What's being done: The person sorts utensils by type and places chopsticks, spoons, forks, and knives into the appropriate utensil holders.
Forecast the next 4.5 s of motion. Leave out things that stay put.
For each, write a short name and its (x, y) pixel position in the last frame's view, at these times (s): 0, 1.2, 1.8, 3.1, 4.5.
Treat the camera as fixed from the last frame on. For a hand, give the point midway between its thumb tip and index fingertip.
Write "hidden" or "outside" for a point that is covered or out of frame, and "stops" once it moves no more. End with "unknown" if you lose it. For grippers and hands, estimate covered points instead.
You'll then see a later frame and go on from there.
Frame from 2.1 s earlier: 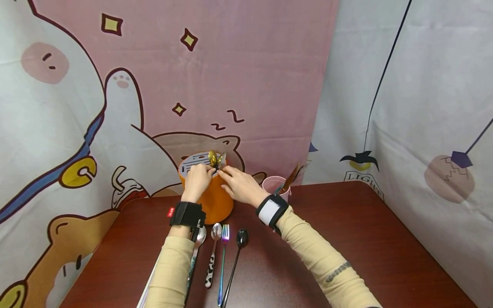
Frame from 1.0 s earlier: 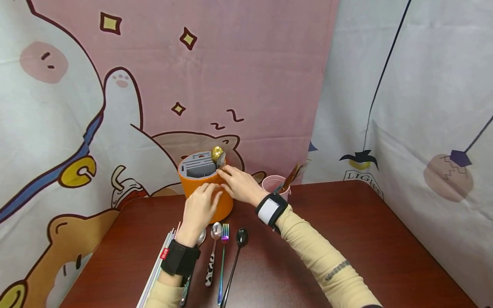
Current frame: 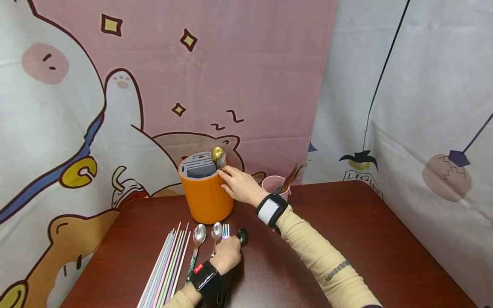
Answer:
black long-handled spoon: (235, 265) (228, 239) (208, 192) (195, 151) (212, 162)
left hand: (236, 254) (227, 231) (202, 183) (193, 150) (212, 173)

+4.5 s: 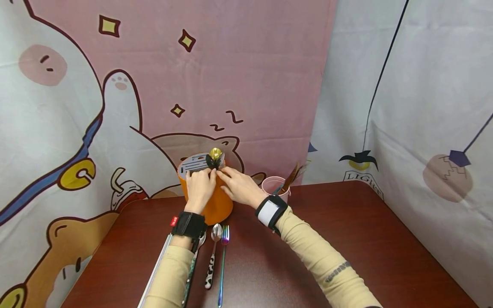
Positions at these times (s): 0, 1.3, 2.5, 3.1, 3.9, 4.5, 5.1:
iridescent rainbow fork: (223, 262) (223, 262) (223, 262) (222, 256) (208, 204) (186, 161) (186, 161)
left hand: (212, 174) (218, 214) (221, 260) (223, 254) (202, 199) (185, 164) (186, 163)

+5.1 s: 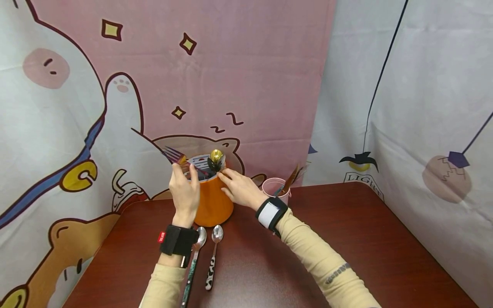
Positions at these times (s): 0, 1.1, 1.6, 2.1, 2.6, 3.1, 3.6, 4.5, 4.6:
iridescent rainbow fork: (187, 163) (213, 167) stops
left hand: (186, 164) (210, 173) (211, 179) (209, 178) (210, 186) (213, 227) (215, 247) (214, 254) (214, 253)

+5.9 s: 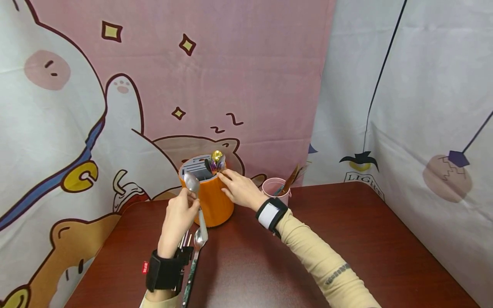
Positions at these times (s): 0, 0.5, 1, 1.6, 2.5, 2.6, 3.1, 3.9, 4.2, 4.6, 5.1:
spoon with cow-print handle: (199, 208) (184, 162) (192, 160) (203, 160) (199, 156) (201, 157) (206, 159) hidden hidden hidden hidden
left hand: (193, 201) (181, 163) (191, 160) (202, 166) (199, 158) (200, 159) (201, 168) (201, 177) (197, 177) (188, 197) (193, 239)

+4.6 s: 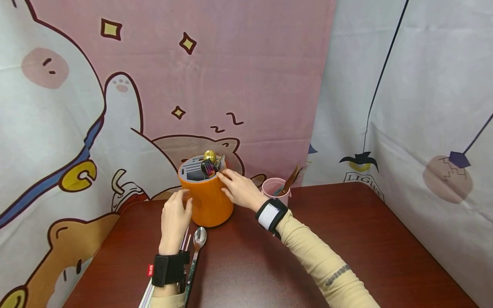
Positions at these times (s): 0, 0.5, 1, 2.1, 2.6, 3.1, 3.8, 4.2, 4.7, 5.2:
spoon with green marbled handle: (193, 265) (193, 265) (194, 261) (194, 259) (194, 259) (198, 253) (206, 226) (192, 188) (191, 168) (203, 168)
left hand: (187, 197) (193, 239) (194, 253) (192, 255) (194, 256) (197, 250) (203, 223) (193, 189) (193, 166) (203, 173)

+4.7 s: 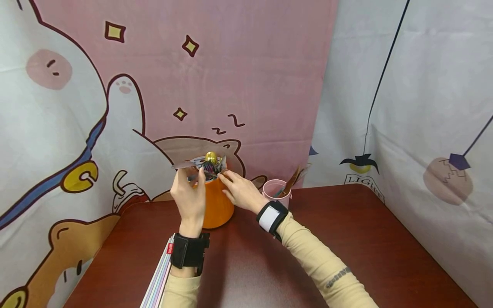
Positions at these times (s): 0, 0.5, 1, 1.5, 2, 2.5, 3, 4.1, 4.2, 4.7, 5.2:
spoon with green marbled handle: (193, 169) (205, 169) (214, 167) (218, 162) stops
pale pink chopstick: hidden hidden hidden hidden hidden (183, 261) (183, 261) (182, 264) (183, 264) (188, 261) (179, 250)
left hand: (195, 166) (205, 174) (209, 174) (212, 178) (207, 183) (177, 200) (166, 243) (178, 262) (180, 263) (186, 268) (177, 258)

